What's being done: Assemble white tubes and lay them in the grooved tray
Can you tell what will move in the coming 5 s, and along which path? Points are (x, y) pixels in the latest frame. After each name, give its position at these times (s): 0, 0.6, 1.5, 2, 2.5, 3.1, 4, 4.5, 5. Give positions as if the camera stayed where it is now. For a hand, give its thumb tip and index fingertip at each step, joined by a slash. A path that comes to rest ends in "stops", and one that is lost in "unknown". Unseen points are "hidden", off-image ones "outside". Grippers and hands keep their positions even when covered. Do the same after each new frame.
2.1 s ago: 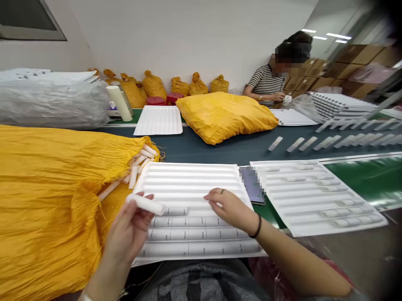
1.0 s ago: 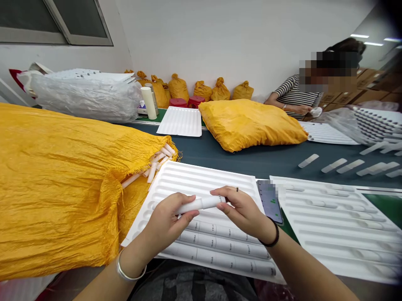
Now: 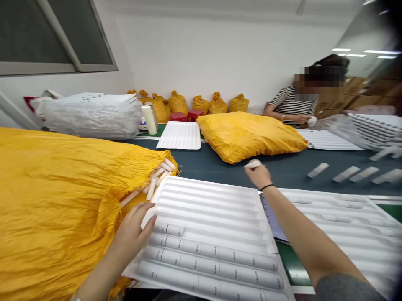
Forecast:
white tube: hidden (151, 188) hidden (154, 206) (238, 170) (234, 166) stops
white tube: hidden hidden hidden hidden (150, 183) (140, 190) (175, 201) (201, 180) (237, 166)
white printed tube cap: (175, 230) (175, 230) (198, 211) (197, 222) hidden hidden hidden hidden hidden
white printed tube cap: (160, 227) (160, 227) (160, 227) (160, 227) (160, 227) (166, 213) (197, 203) hidden hidden
left hand: (156, 215)/(155, 204) (147, 196)/(149, 190) (186, 219)/(184, 213) (190, 231)/(189, 214) (152, 189)/(150, 188) (152, 199)/(152, 186) (175, 213)/(183, 197) (172, 193)/(171, 180) (151, 186)/(150, 182)
right hand: (246, 171)/(247, 170) (211, 203)/(211, 206) (209, 214)/(196, 203) (205, 216)/(199, 209) (236, 176)/(241, 180) (169, 218)/(168, 211) (199, 202)/(193, 200) (212, 186)/(214, 180) (229, 180)/(232, 182)

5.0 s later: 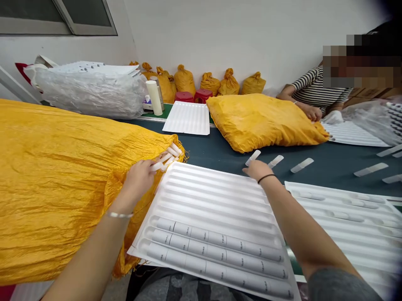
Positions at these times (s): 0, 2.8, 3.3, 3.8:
white tube: (253, 157) (314, 167) stops
white tube: (156, 166) (255, 158) (260, 158) (260, 158)
right hand: (240, 170)/(242, 173) (247, 160)/(249, 158) (270, 248)/(262, 249) unknown

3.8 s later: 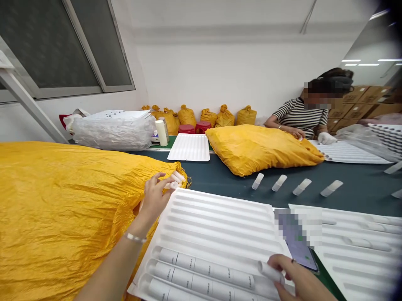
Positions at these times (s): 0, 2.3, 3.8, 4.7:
white tube: (172, 185) (281, 186) stops
white tube: hidden hidden (222, 228) (267, 185)
white printed tube cap: hidden (244, 278) (229, 223) hidden

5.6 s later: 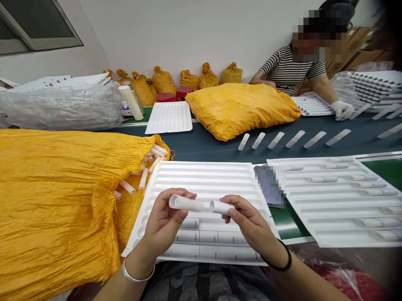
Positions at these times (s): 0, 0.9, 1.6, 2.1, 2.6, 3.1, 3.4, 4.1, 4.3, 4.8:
white tube: hidden hidden (220, 146) (229, 145) stops
white tube: hidden hidden (131, 180) (125, 178) hidden hidden hidden (210, 146) stops
white tube: hidden hidden hidden hidden hidden hidden hidden (127, 177) (125, 183) (134, 194)
white printed tube cap: (222, 207) (214, 200) hidden hidden hidden hidden hidden hidden hidden hidden
white printed tube cap: (190, 223) (190, 223) (190, 223) (190, 223) (192, 186) (192, 186) (191, 192) hidden hidden hidden
white printed tube cap: hidden hidden (169, 224) (169, 224) (169, 224) (169, 224) (169, 224) (169, 224) (169, 224) (177, 183)
left hand: (186, 210)/(185, 197) (189, 210)/(194, 196) (141, 185)/(147, 178) (145, 184)/(146, 176) (175, 196)/(179, 182) (172, 198)/(175, 187) (179, 205)/(184, 194) (137, 181)/(139, 173) (147, 187)/(150, 178) (161, 197)/(167, 181)
right hand: (231, 209)/(223, 201) (224, 205)/(216, 191) (221, 154)/(222, 151) (206, 191)/(209, 195) (199, 191)/(192, 181) (201, 189)/(191, 179) (198, 198)/(189, 189) (209, 146)/(212, 152) (182, 210)/(185, 207) (189, 185)/(181, 176)

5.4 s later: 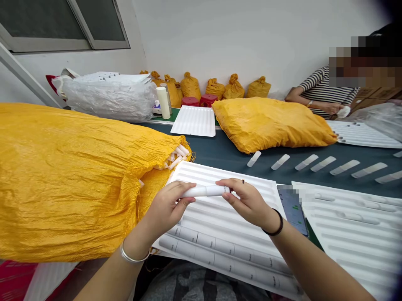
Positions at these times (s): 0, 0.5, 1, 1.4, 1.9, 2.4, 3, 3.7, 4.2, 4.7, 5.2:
white tube: (197, 191) (202, 187) (211, 180) (219, 175) (201, 181) (237, 154) stops
white tube: hidden (143, 181) (143, 181) (143, 181) (143, 181) (140, 181) (165, 179) (155, 185) (168, 194) (172, 202) (187, 196)
white printed tube cap: (174, 217) (174, 217) (174, 217) (174, 217) (174, 217) (174, 217) (175, 216) (174, 217) (198, 180) (195, 193) (204, 193)
left hand: (192, 199)/(196, 186) (191, 200)/(202, 186) (190, 203)/(203, 191) (195, 204)/(204, 191) (186, 195)/(187, 178) (138, 182)/(143, 179) (166, 184)/(163, 175) (147, 186)/(149, 176) (164, 197)/(162, 191) (180, 204)/(182, 203) (184, 209)/(191, 194)
right hand: (223, 195)/(216, 184) (226, 188)/(218, 190) (222, 187)/(225, 201) (221, 195)/(215, 189) (216, 184)/(215, 179) (228, 167)/(231, 170) (178, 223)/(178, 213) (176, 220)/(176, 212) (201, 186)/(195, 177) (204, 197)/(193, 188) (207, 190)/(202, 191)

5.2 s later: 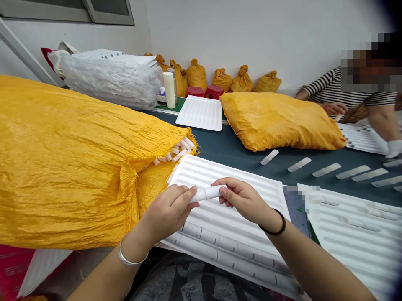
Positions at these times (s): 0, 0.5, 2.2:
white tube: (200, 194) (219, 212) (259, 152)
white printed tube cap: (215, 191) (217, 216) hidden
left hand: (193, 206)/(201, 191) (196, 219)/(213, 221) (149, 174)/(154, 167)
right hand: (219, 188)/(212, 188) (219, 202)/(224, 220) (281, 255)/(271, 249)

